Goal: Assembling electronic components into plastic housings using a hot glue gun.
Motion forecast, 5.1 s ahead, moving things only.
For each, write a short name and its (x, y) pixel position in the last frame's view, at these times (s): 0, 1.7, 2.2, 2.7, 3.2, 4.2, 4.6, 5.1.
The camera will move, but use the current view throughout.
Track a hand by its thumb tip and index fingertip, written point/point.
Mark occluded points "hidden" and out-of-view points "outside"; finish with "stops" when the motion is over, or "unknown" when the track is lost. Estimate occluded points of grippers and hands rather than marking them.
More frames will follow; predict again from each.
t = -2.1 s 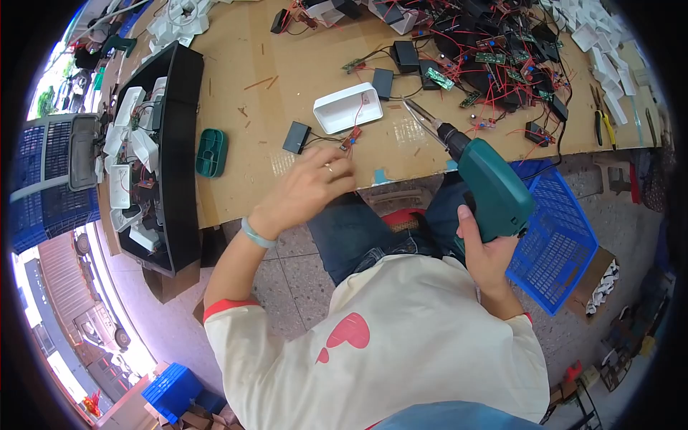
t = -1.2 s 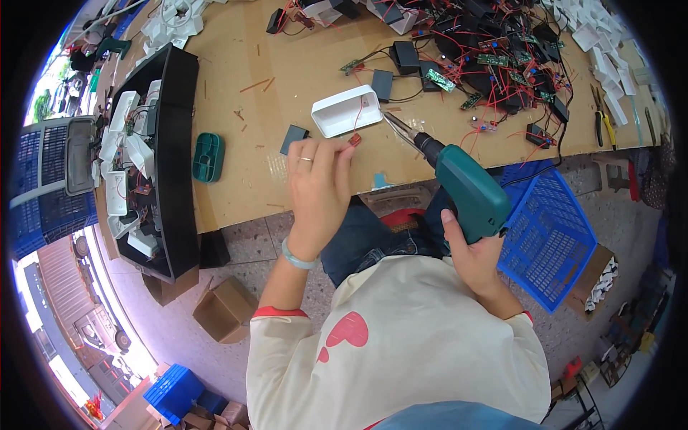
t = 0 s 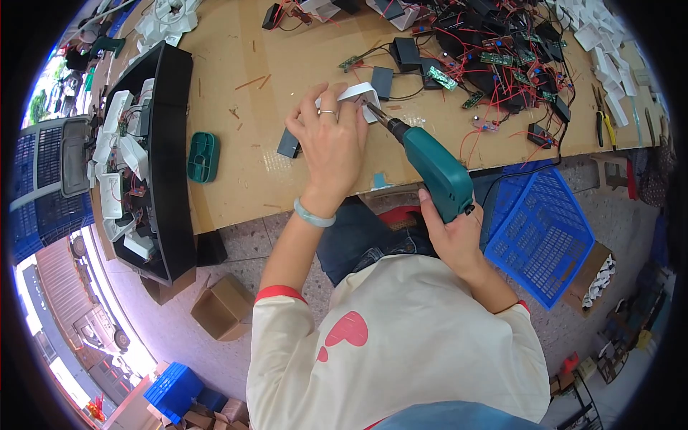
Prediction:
green soldering gun: (435, 168) (441, 174) (504, 185) (517, 179) (523, 167) (609, 165) (608, 200) (616, 196)
white plastic housing: (355, 100) (356, 101) (355, 102) (224, 97) (103, 143) hidden hidden hidden
bunch of white plastic housings: hidden hidden hidden hidden hidden outside (260, 73) (234, 70)
left hand: (359, 112)/(354, 111) (359, 112)/(354, 112) (356, 112)/(351, 110) (216, 108)/(220, 102) (90, 143)/(82, 153) outside (267, 21)/(264, 17) (289, 208)/(245, 190)
right hand: (423, 196)/(437, 178) (427, 201)/(440, 183) (467, 210)/(476, 190) (483, 204)/(488, 187) (489, 187)/(492, 169) (577, 159)/(581, 149) (572, 195)/(577, 176) (575, 197)/(579, 176)

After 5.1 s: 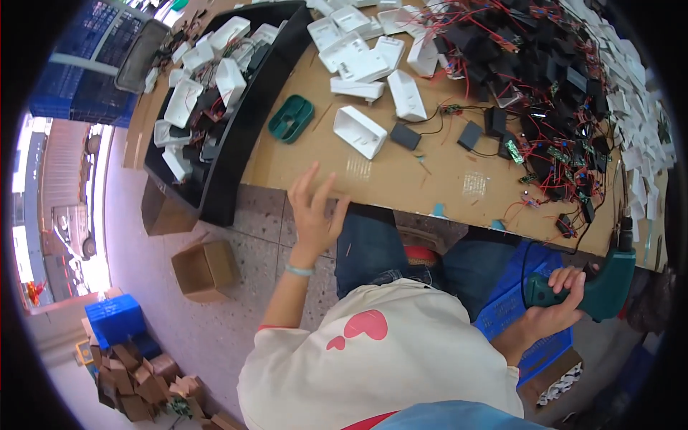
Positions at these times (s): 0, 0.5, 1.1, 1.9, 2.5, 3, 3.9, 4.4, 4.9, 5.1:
green soldering gun: (611, 282) (600, 279) (626, 233) (633, 220) (637, 212) (596, 239) (582, 242) (576, 239) (556, 262) (527, 272)
white plastic housing: (360, 131) (392, 170) (445, 159) stops
white plastic housing: (319, 165) (319, 165) (319, 165) (330, 230) (303, 239) (362, 151) (390, 129) stops
black battery with wired circuit board: (405, 135) (405, 135) (405, 135) (405, 135) (405, 135) (405, 135) (426, 118) (404, 142) (392, 166) (389, 172)
left hand: (352, 200)/(327, 165) (388, 170)/(393, 152) (347, 220)/(334, 213) (331, 237)/(327, 234) (323, 240)/(314, 241) (357, 186)/(342, 163) (429, 102)/(427, 91) (384, 127)/(390, 119) (396, 129)/(405, 122) (433, 170)/(438, 161)
right hand: (580, 275)/(587, 261) (567, 274)/(572, 263) (610, 222)/(602, 236) (553, 25)/(551, 32) (625, 167)/(619, 169) (567, 239)/(566, 238) (549, 250)/(554, 238) (545, 246)/(540, 250) (524, 269)/(536, 252) (498, 277)/(514, 261)

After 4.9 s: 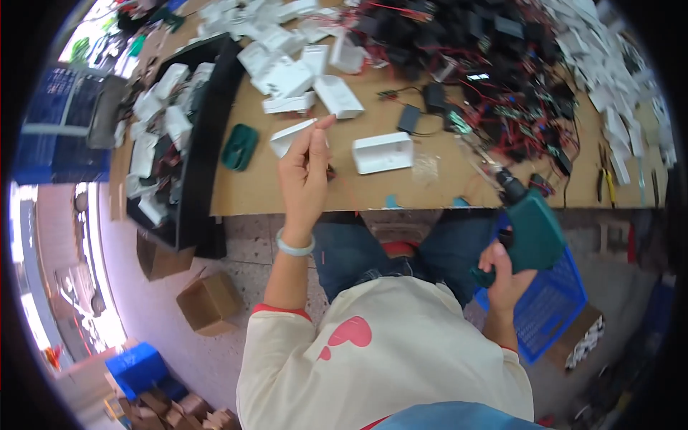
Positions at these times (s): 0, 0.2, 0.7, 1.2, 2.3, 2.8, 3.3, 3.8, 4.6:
green soldering gun: (534, 229) (505, 246) (457, 232) (454, 220) (452, 221) (453, 223) (455, 223) (455, 221) (495, 247)
black battery with wired circuit board: (328, 172) (328, 177) (329, 189) (329, 189) hidden (328, 189) (329, 189) (329, 189) hidden
left hand: (322, 136)/(333, 125) (373, 165)/(375, 155) (388, 162)/(385, 159) (389, 162)/(385, 159) unknown
right hand: (499, 243)/(509, 222) (474, 257)/(487, 238) (440, 246)/(455, 231) (437, 237)/(453, 220) (435, 240)/(449, 223) (436, 241)/(449, 224) (437, 237)/(451, 220) (437, 237)/(451, 220) (463, 255)/(472, 245)

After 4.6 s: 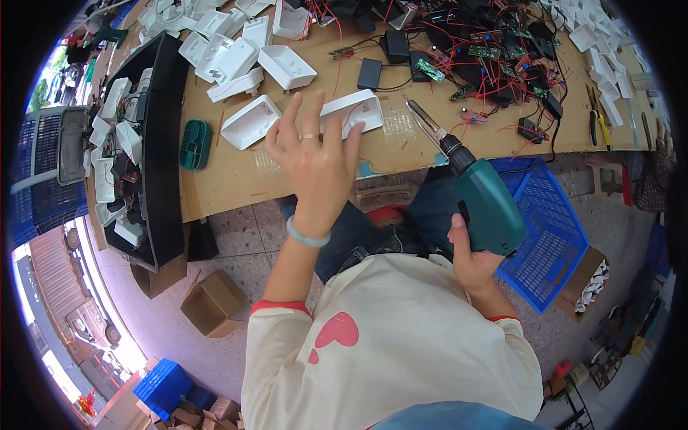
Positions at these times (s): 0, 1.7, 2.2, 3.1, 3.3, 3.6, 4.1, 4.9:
green soldering gun: (489, 202) (464, 203) (452, 189) (446, 177) stops
left hand: (351, 129)/(343, 119) (361, 125)/(356, 125) (361, 123)/(355, 120) stops
right hand: (454, 216)/(462, 203) (437, 223)/(446, 206) (432, 210)/(444, 190) (427, 200)/(440, 180) stops

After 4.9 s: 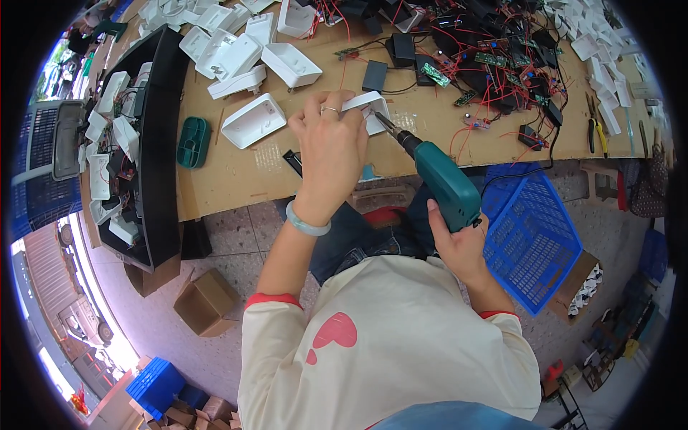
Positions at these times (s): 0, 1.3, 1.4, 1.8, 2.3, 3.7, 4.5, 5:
green soldering gun: (446, 183) (501, 194) (504, 193) (516, 185) (525, 165) (528, 169) (528, 165) (516, 171)
white plastic housing: (362, 112) (361, 115) (348, 112) (72, 147) (104, 168) stops
white plastic housing: (254, 120) (254, 120) (254, 120) (254, 120) (254, 120) (254, 121) (358, 113) (358, 113)
black battery with wired circuit board: (294, 163) (289, 160) (240, 160) (84, 174) hidden hidden hidden hidden
left hand: (362, 127)/(359, 117) (369, 138)/(355, 119) (357, 136)/(344, 116) (86, 142)/(84, 145) (86, 276)/(77, 278) (244, 131)/(226, 107) (319, 35)/(351, 13) (207, 34)/(224, 17)
right hand: (432, 207)/(442, 188) (467, 215)/(477, 200) (467, 215)/(476, 197) (484, 200)/(491, 182) (496, 178)/(492, 187) (491, 188)/(496, 173) (489, 184)/(496, 166) (482, 192)/(486, 173)

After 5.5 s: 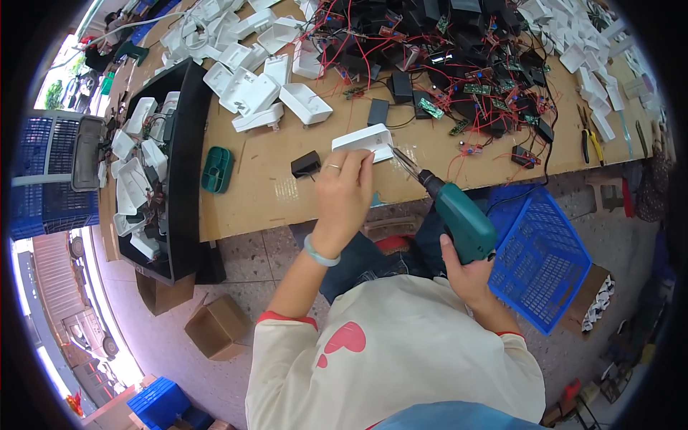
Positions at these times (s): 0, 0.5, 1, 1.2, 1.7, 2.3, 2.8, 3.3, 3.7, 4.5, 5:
green soldering gun: (463, 219) (458, 215) (446, 207) (445, 205) (442, 203) (447, 203) (444, 202) (443, 204) (445, 206) (479, 222) (483, 218)
left hand: (369, 158)/(366, 158) (366, 155)/(366, 149) (369, 150)/(365, 145) (369, 149)/(365, 145) (372, 151)/(366, 144) (371, 151)/(366, 142) (371, 151)/(367, 142) (373, 150)/(367, 142) (372, 151)/(366, 144) (377, 159)/(369, 146) (380, 187)/(372, 174)
right hand: (443, 238)/(449, 223) (436, 232)/(445, 219) (430, 225)/(441, 207) (428, 224)/(440, 206) (428, 222)/(439, 205) (429, 222)/(440, 205) (428, 221)/(437, 206) (429, 222)/(439, 207) (430, 226)/(440, 211) (450, 239)/(459, 221) (453, 235)/(460, 225)

